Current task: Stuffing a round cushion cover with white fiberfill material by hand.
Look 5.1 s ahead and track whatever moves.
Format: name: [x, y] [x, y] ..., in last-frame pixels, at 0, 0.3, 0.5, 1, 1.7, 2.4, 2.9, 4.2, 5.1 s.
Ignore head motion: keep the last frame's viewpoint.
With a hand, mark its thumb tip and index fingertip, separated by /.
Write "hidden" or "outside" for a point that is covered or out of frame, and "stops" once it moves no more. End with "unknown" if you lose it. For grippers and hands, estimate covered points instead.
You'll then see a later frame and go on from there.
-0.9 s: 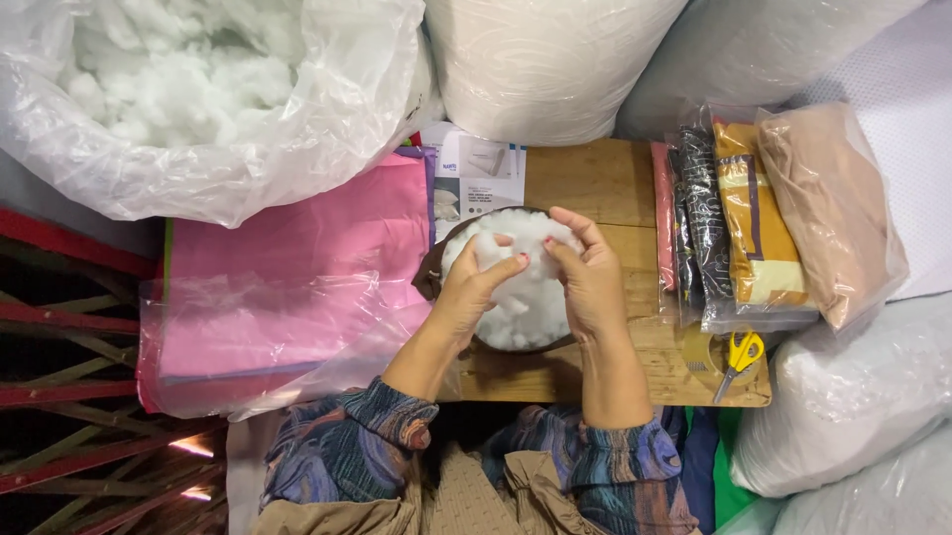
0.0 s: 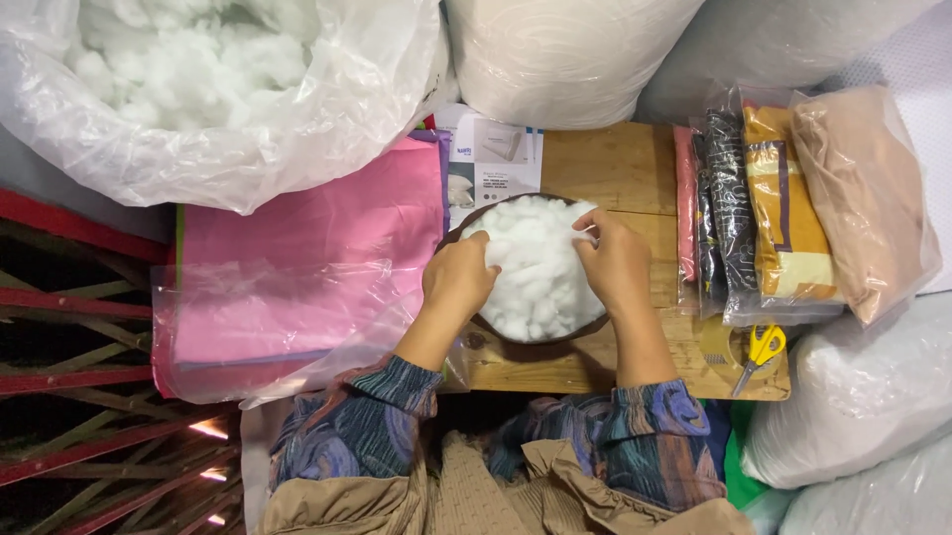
small tuft of white fiberfill: hidden hidden hidden hidden hidden hidden hidden [586, 255] [649, 239]
left hand: [492, 268]/[484, 249] [484, 275]/[476, 248] [521, 261]/[514, 232] [494, 283]/[508, 248] [501, 256]/[484, 218] [514, 288]/[516, 236] [535, 260]/[529, 235] [498, 218]/[500, 216] [510, 259]/[504, 221]
right hand: [580, 246]/[578, 231] [586, 252]/[581, 237] [586, 251]/[576, 217] [523, 299]/[519, 246] [565, 266]/[552, 219] [533, 250]/[542, 228] [574, 265]/[574, 223] [588, 272]/[585, 245] [649, 259]/[659, 238]

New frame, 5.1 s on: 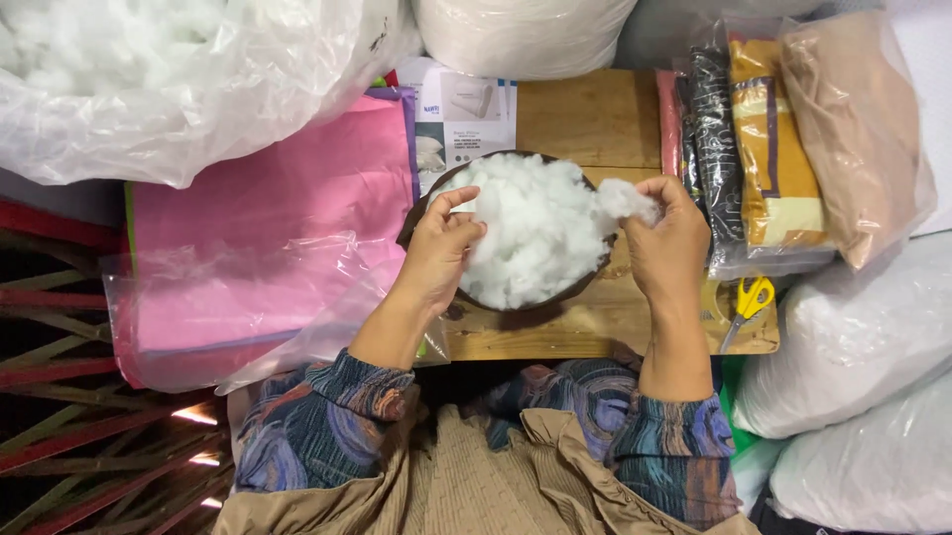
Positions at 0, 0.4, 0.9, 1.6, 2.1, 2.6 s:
left hand: [479, 231]/[472, 191] [524, 220]/[520, 212] [523, 234]/[520, 232] [521, 222]/[516, 210] [535, 254]/[541, 213] [512, 267]/[521, 214]
right hand: [625, 223]/[635, 201] [620, 215]/[625, 205] [559, 268]/[555, 239] [525, 229]/[528, 198] [588, 218]/[596, 215] [541, 261]/[549, 213]

